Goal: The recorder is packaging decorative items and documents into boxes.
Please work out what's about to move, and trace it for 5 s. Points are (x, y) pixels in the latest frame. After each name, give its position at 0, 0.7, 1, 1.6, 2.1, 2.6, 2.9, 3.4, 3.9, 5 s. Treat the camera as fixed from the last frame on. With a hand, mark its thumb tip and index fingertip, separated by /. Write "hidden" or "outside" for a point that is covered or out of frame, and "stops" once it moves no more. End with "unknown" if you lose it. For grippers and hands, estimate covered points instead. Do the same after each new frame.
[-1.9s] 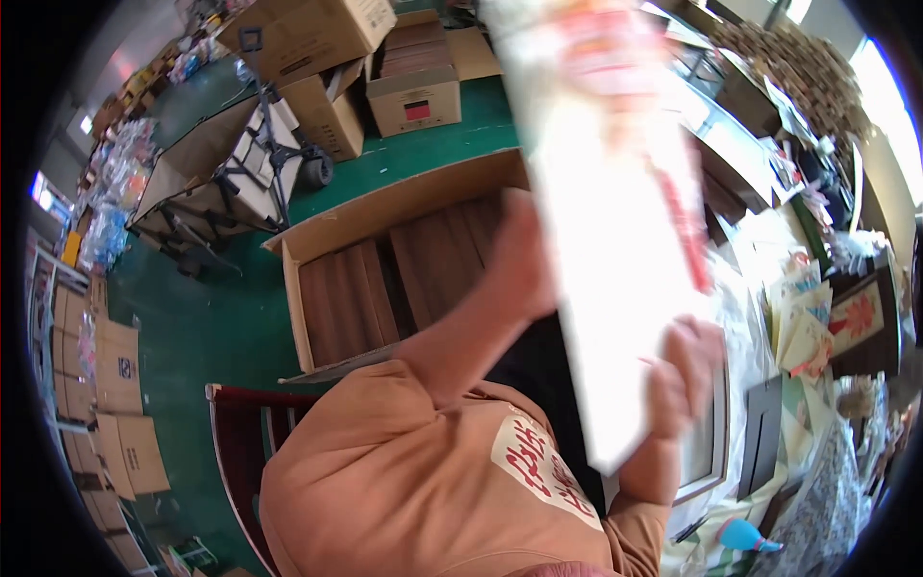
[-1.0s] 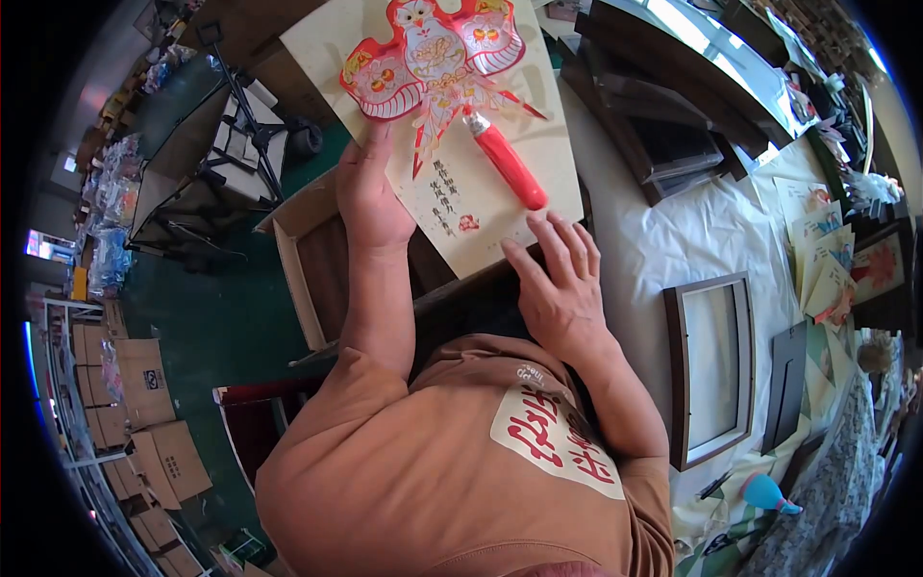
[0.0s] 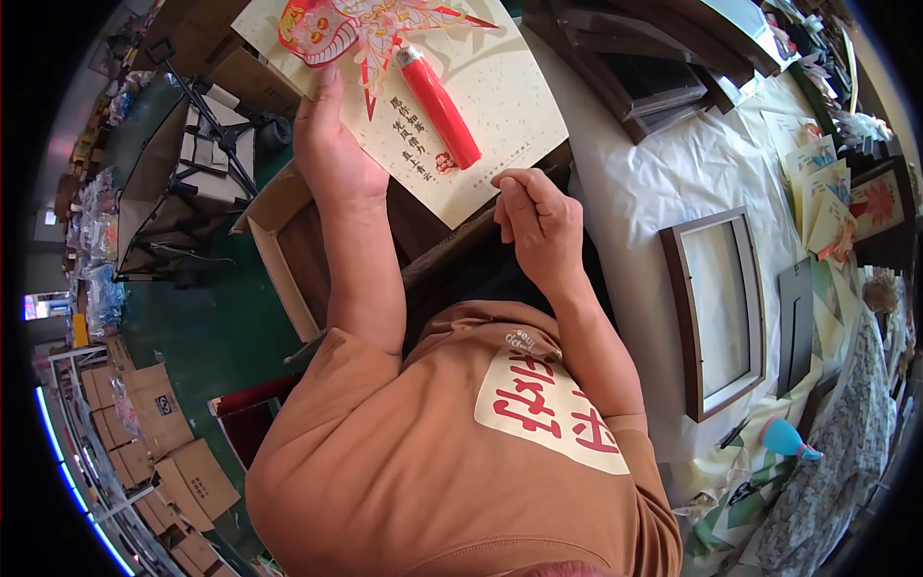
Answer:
kite art card with red tassel: (425, 79) (448, 79) (479, 97) (530, 140) (566, 129) (553, 116) (550, 97) (546, 103) (515, 88) (626, 72)
clear plastic tassel sleeve: (441, 114) (477, 137) (503, 166) (556, 173) (555, 185) (559, 194) (556, 188) (541, 186) (533, 226) hidden
left hand: (328, 77)/(353, 46) (383, 86)/(403, 66) (410, 91)/(433, 72) (447, 110)/(453, 87) (545, 157)/(578, 172) (548, 136)/(569, 146) (531, 111)/(556, 118) (518, 104)/(544, 107) (466, 73)/(492, 73) (583, 49)/(625, 57)
right hand: (504, 193)/(498, 189) (484, 157)/(491, 147) (508, 184)/(504, 181) (550, 172)/(539, 160) (555, 201)/(547, 191) (557, 224)/(548, 228) (561, 241)/(550, 236) (564, 239)/(554, 225) (557, 273)/(548, 269) (629, 315)/(638, 296)

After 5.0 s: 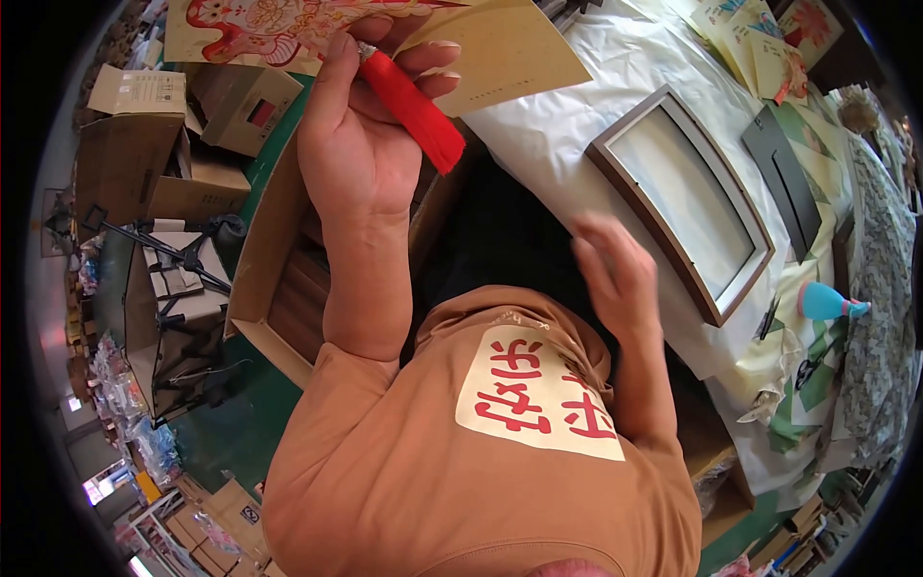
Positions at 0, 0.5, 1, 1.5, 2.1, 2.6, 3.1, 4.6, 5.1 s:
kite art card with red tassel: (397, 32) (388, 16) (393, 6) outside outside hidden hidden hidden hidden
small black thread snips: (769, 310) (769, 310) (769, 310) (769, 310) (779, 303) (803, 156) (789, 66) hidden (631, 8)
left hand: (341, 44)/(388, 19) outside outside outside unknown
right hand: (583, 251)/(582, 228) (489, 193)/(490, 217) (506, 222)/(507, 219) (701, 262)/(710, 250) (772, 305)/(772, 305) (812, 161)/(795, 137) (738, 48)/(718, 37) outside (538, 64)/(591, 47)

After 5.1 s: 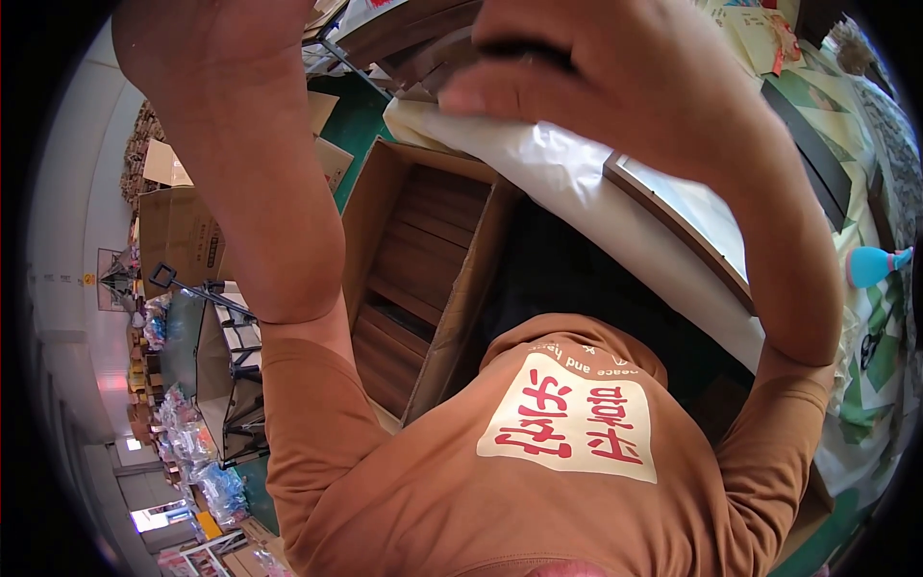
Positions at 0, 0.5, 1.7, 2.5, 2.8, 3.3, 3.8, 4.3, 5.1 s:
kite art card with red tassel: hidden hidden (700, 23) outside outside (583, 9) outside (483, 29) (609, 6)
small black thread snips: (505, 52) (663, 271) (834, 313) stops
right hand: (477, 112)/(520, 85) (666, 285)/(676, 278) (735, 103)/(722, 95) (680, 73)/(668, 66) (670, 69)/(659, 61) (623, 59)/(616, 55) (512, 139)/(502, 78) (715, 95)/(694, 59) (665, 122)/(648, 85)

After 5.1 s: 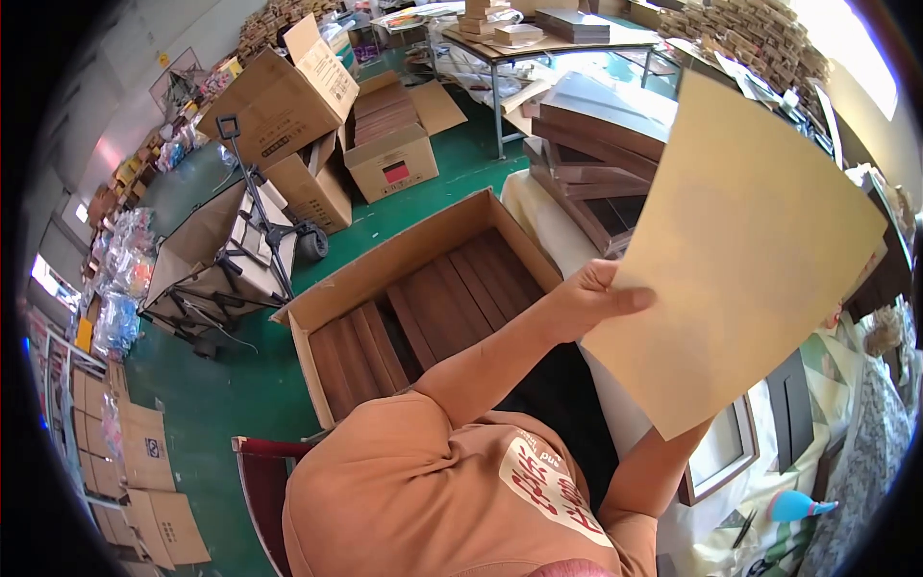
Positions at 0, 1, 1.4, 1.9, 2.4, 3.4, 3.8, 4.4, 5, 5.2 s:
kite art card with red tassel: (736, 245) (751, 222) (739, 263) (729, 414) (703, 405) stops
left hand: (643, 302)/(655, 297) (685, 212)/(701, 181) (681, 355)/(696, 350) (647, 312)/(655, 311) (649, 320)/(656, 315) (649, 326)/(655, 321) (653, 334)/(659, 325) (657, 341)/(667, 325) stops
right hand: (713, 338)/(717, 305) (741, 375)/(772, 325) (764, 415)/(780, 393) (754, 476)/(753, 463) (736, 460)/(732, 452) stops

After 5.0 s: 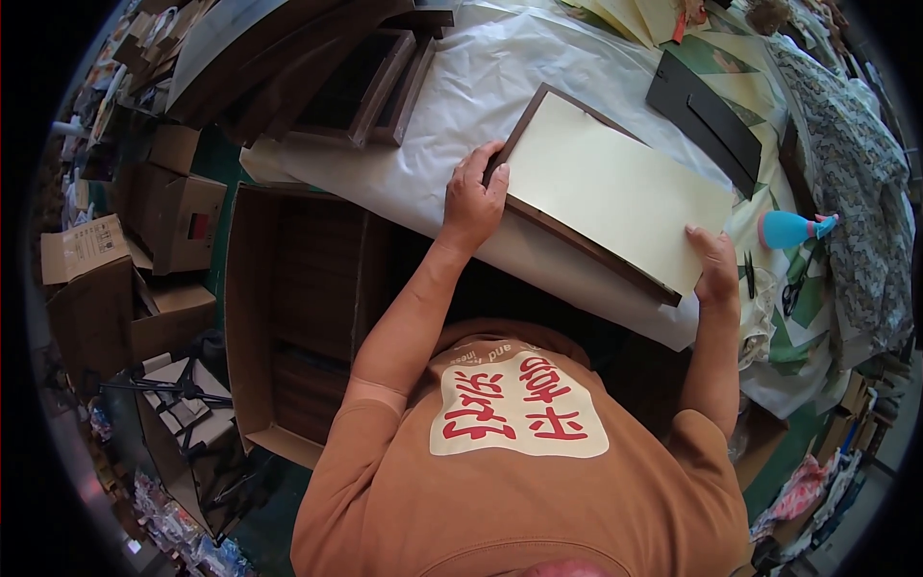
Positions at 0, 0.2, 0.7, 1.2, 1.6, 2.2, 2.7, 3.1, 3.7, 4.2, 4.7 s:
kite art card with red tassel: (620, 192) (619, 193) (620, 192) (623, 200) (632, 208) (619, 198) (620, 197) (615, 200) (617, 200) (631, 197) (724, 203)
left hand: (503, 173)/(501, 147) (502, 172)/(501, 148) (502, 171)/(504, 148) (502, 171)/(504, 148) (501, 168)/(504, 148) (494, 166)/(503, 149) (497, 174)/(501, 153) (502, 180)/(503, 149) (599, 196)/(595, 148) (579, 130)/(571, 95) (580, 113)/(580, 100)
right hand: (692, 230)/(686, 219) (692, 229)/(686, 219) (696, 231)/(689, 223) (698, 241)/(694, 234) (709, 255)/(703, 245) (694, 243)/(688, 234) (691, 240)/(685, 231) (687, 241)/(683, 232) (686, 241)/(681, 233) (704, 245)/(700, 235) (767, 270)/(764, 256)

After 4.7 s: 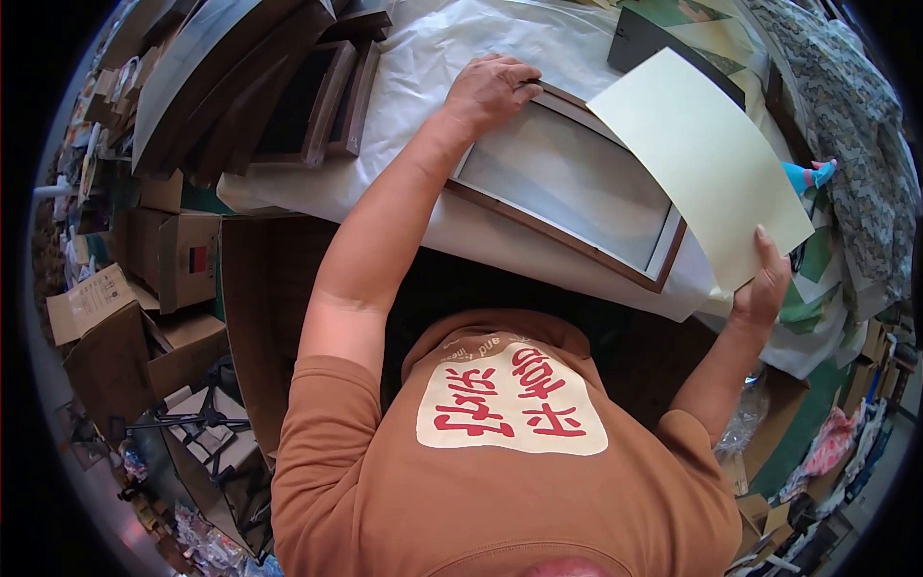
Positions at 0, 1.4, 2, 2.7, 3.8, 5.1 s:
kite art card with red tassel: (710, 162) (689, 163) (669, 143) (611, 146) (585, 168) (592, 173)
left hand: (538, 88)/(538, 74) (498, 208)/(498, 197) (556, 233)/(562, 208) (588, 247)/(588, 241) (467, 165)/(465, 142) (546, 158)/(546, 123)
right hand: (765, 230)/(761, 214) (755, 235)/(753, 216) (750, 219)/(742, 201) (709, 200)/(701, 184) (680, 205)/(672, 196) (676, 204)/(669, 194)

